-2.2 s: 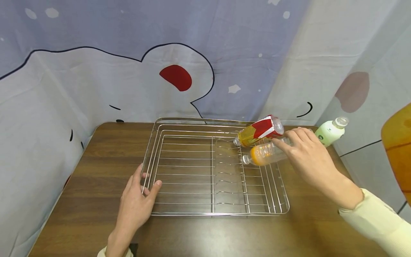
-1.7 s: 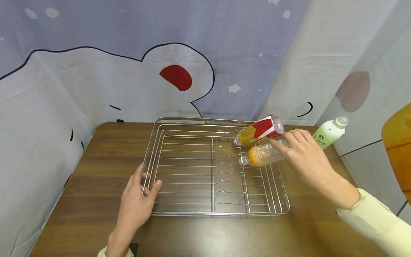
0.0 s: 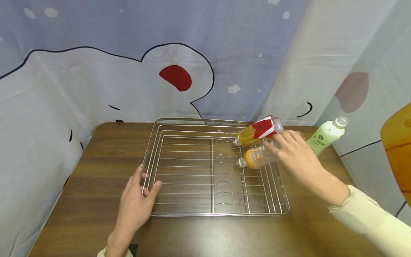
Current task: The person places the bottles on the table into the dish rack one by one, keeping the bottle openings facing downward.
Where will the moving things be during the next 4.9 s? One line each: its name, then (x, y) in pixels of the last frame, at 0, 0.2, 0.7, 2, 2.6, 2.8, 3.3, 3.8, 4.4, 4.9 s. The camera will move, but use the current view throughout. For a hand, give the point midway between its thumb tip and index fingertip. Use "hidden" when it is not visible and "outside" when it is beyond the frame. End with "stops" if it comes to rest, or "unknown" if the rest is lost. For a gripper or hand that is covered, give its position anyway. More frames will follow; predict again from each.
clear bottle with orange label: (266, 153) (266, 154) (266, 154) (267, 153) (269, 152) (270, 151) (274, 150) stops
right hand: (271, 146) (270, 146) (270, 146) (269, 148) (269, 149) (269, 148) (274, 140) (291, 136) (322, 140) (333, 146)

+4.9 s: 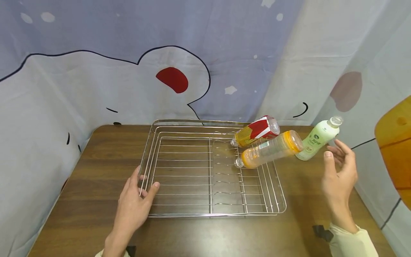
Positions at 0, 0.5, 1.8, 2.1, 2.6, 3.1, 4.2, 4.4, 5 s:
pale green bottle: (319, 138) (319, 138) (319, 138) (319, 138) (318, 137) (319, 137) (328, 143) (330, 144) (337, 150)
right hand: (328, 145) (333, 144) (318, 142) (314, 140) (309, 141) (309, 144) (316, 147) (317, 148) (320, 151)

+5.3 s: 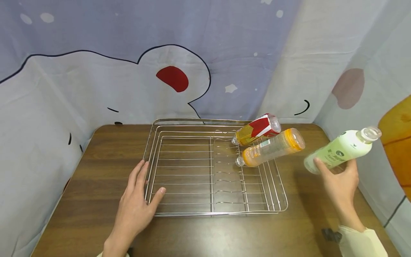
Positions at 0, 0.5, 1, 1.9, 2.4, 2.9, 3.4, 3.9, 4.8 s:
pale green bottle: (340, 151) (343, 156) (344, 159) (323, 162) (313, 164) (298, 164) (294, 165) (292, 166) (282, 174)
right hand: (323, 152) (324, 158) (323, 162) (317, 168) (313, 167) (308, 165) (306, 167) (305, 168) (296, 170)

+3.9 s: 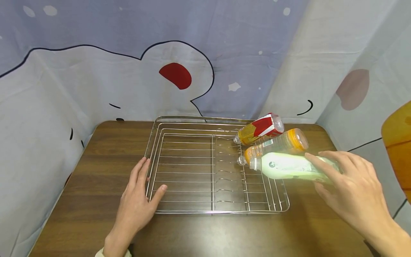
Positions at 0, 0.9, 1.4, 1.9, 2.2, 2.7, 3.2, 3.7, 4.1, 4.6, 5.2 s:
pale green bottle: (295, 167) (285, 175) (282, 177) (281, 179) (278, 179) (275, 180) (272, 181) stops
right hand: (308, 169) (299, 170) (295, 170) (295, 172) (291, 171) (287, 172) (283, 171) (281, 171) (279, 170) (281, 172) (281, 173)

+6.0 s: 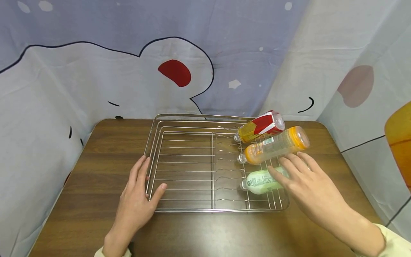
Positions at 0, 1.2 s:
right hand: (282, 172) (272, 170)

